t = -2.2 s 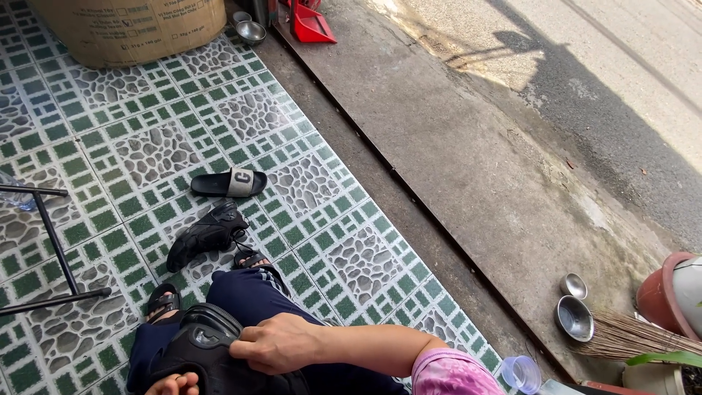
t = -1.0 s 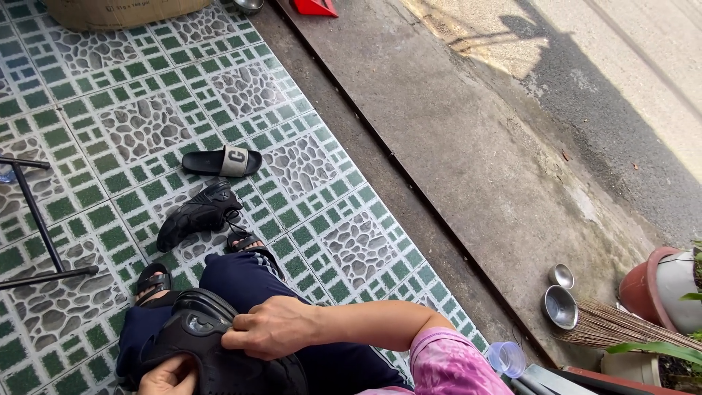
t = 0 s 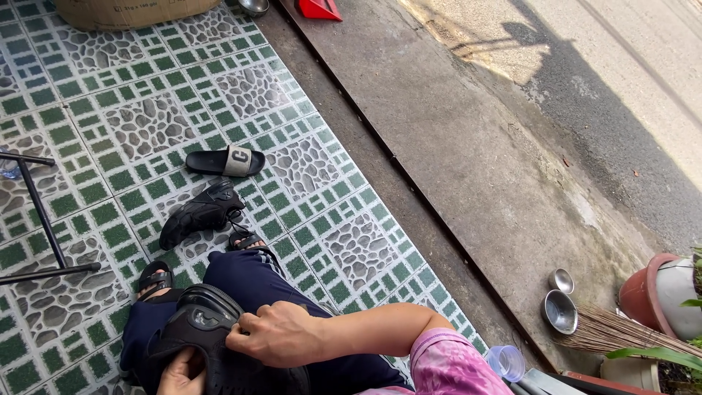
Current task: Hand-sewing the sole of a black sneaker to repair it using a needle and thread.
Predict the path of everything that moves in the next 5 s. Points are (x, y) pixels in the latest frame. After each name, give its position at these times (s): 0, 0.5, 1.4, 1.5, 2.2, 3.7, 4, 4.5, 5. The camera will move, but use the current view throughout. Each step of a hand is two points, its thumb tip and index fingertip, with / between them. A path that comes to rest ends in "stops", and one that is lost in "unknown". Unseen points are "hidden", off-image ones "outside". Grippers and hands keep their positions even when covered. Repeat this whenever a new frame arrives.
black sneaker: (214, 346) (211, 343) (237, 352) (236, 353) (234, 358) (221, 359) (211, 355) (212, 353) (216, 351)
metal sewing needle: hidden hidden hidden hidden (230, 345) (243, 330) (234, 336) (239, 341) (256, 323)
dark sewing thread: hidden hidden (262, 318) (252, 322) hidden outside (180, 379) outside (237, 320)
left hand: (220, 361)/(211, 337) (216, 362)/(213, 346) (206, 365)/(214, 349) (212, 372)/(224, 367) (207, 373)/(213, 383) outside outside outside outside/(172, 376)
right hand: (252, 339)/(238, 333) (254, 346)/(242, 334) (318, 294)/(276, 297) (309, 299)/(267, 306) (238, 333)/(224, 341) (250, 316)/(226, 315) (228, 322)/(200, 320) (230, 332)/(202, 322) (265, 313)/(240, 311)

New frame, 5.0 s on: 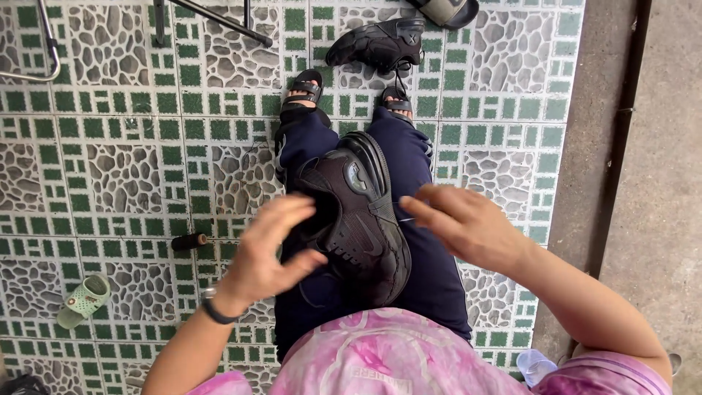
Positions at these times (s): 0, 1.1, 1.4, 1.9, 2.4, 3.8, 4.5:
black sneaker: (356, 217) (360, 212) (361, 216) (364, 225) (352, 247) (363, 219) (361, 218)
metal sewing needle: (406, 221) (370, 204) hidden hidden hidden hidden hidden
dark sewing thread: (389, 204) hidden hidden (277, 220) (241, 253) hidden (403, 194)
left hand: (325, 255)/(313, 210) (375, 231)/(352, 201) (366, 237)/(343, 201) (197, 233)/(198, 227) (79, 288)/(91, 282) (335, 206)/(351, 200) (335, 205)/(351, 197)
right hand: (417, 217)/(399, 200) (406, 213)/(378, 201) (389, 205)/(378, 205) (386, 225)/(375, 201) (288, 227)/(293, 221) (385, 213)/(372, 202) (417, 214)/(381, 194)

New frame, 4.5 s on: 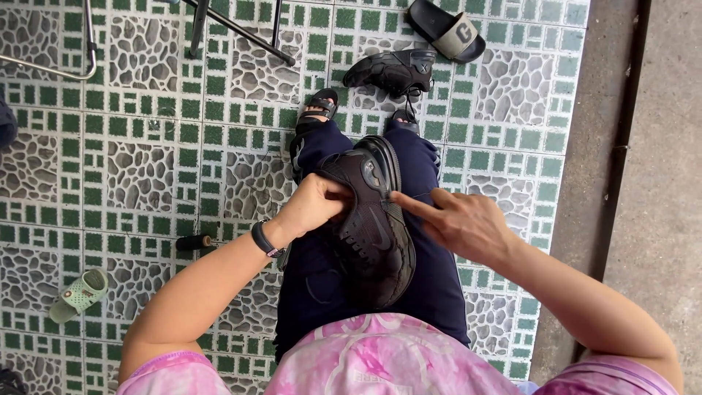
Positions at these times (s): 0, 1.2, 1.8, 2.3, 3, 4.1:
black sneaker: (371, 222) (370, 219) (365, 211) (367, 206) (363, 203) (358, 165)
metal sewing needle: hidden (425, 212) (510, 167) (674, 152) (410, 182) (396, 163)
dark sewing thread: (415, 195) (418, 191) (422, 198) (424, 207) hidden hidden
left hand: (349, 205)/(364, 197) (332, 193)/(337, 195) (182, 168)/(194, 147) (330, 193)/(320, 148) (332, 178)/(327, 184) unknown
right hand: (427, 215)/(394, 194) (412, 213)/(412, 209) (502, 172)/(501, 170) (674, 178)/(685, 138) (403, 190)/(395, 165) (394, 171)/(389, 152)

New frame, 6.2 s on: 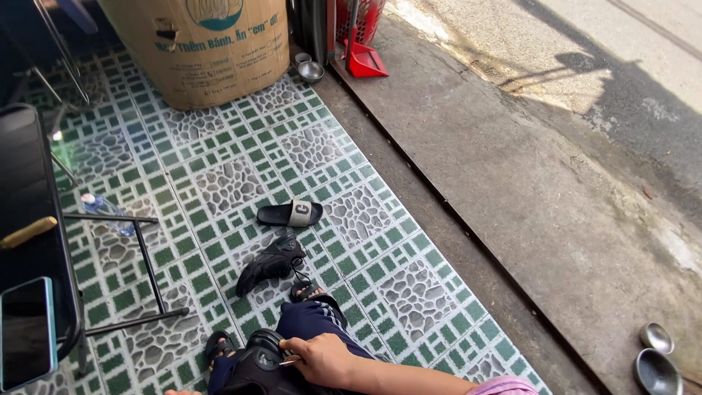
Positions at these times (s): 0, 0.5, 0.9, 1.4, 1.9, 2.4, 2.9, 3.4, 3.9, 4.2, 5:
black sneaker: (261, 368) (282, 388) (282, 388) (282, 388) (279, 391) (273, 393) outside (277, 394) outside (308, 373) (343, 378)
metal sewing needle: (287, 362) (308, 335) (301, 344) (293, 356) (284, 369) (279, 376) (282, 377) (282, 375) hidden hidden hidden
right hand: (293, 359)/(283, 345) (312, 350)/(314, 346) (414, 252)/(414, 253) (368, 290)/(356, 267) (305, 364)/(283, 364) (301, 365)/(279, 369) (310, 362)/(281, 370) (310, 356)/(283, 366) (296, 373)/(290, 367) (350, 359)/(338, 351) (375, 381)/(369, 369)

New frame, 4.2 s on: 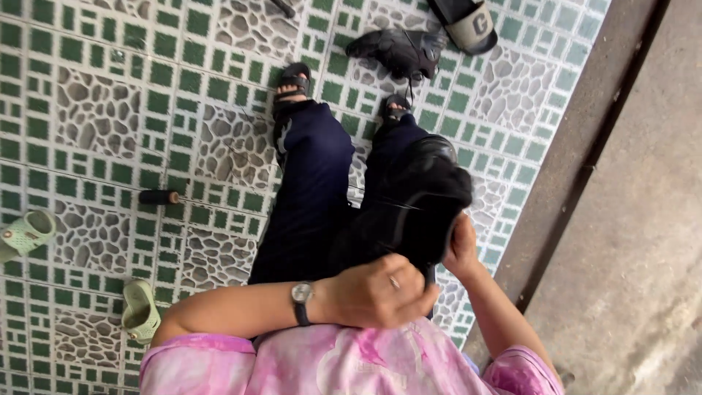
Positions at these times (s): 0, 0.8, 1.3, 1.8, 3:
black sneaker: (411, 214) (431, 244) (439, 247) (384, 224) (365, 208)
left hand: (421, 293)/(435, 286) (452, 317)/(457, 317) (463, 321)/(466, 319) (365, 209)/(368, 198) (264, 173)/(268, 161)
right hand: (433, 228)/(431, 213) (431, 258)/(435, 246) (437, 259)/(442, 249) (411, 216)/(407, 206) (396, 207)/(396, 199)

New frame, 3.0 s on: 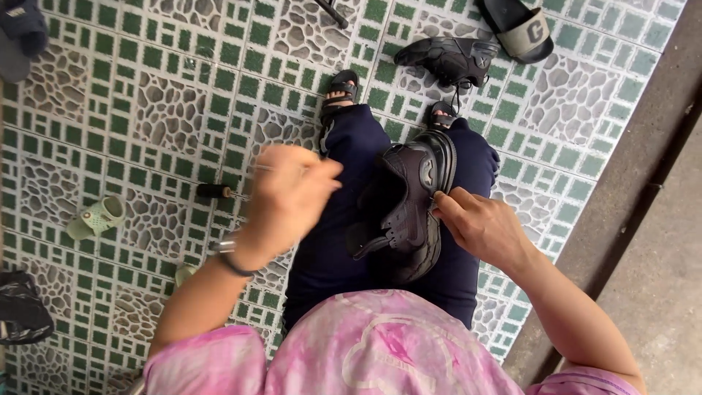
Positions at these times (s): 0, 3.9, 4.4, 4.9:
black sneaker: (408, 208) (429, 195) (418, 195) (422, 199)
metal sewing needle: (263, 167) (438, 252) (420, 190) hidden
right hand: (440, 210)/(440, 202) (445, 253)/(436, 231) (438, 195)/(436, 161) (506, 234)/(497, 229)

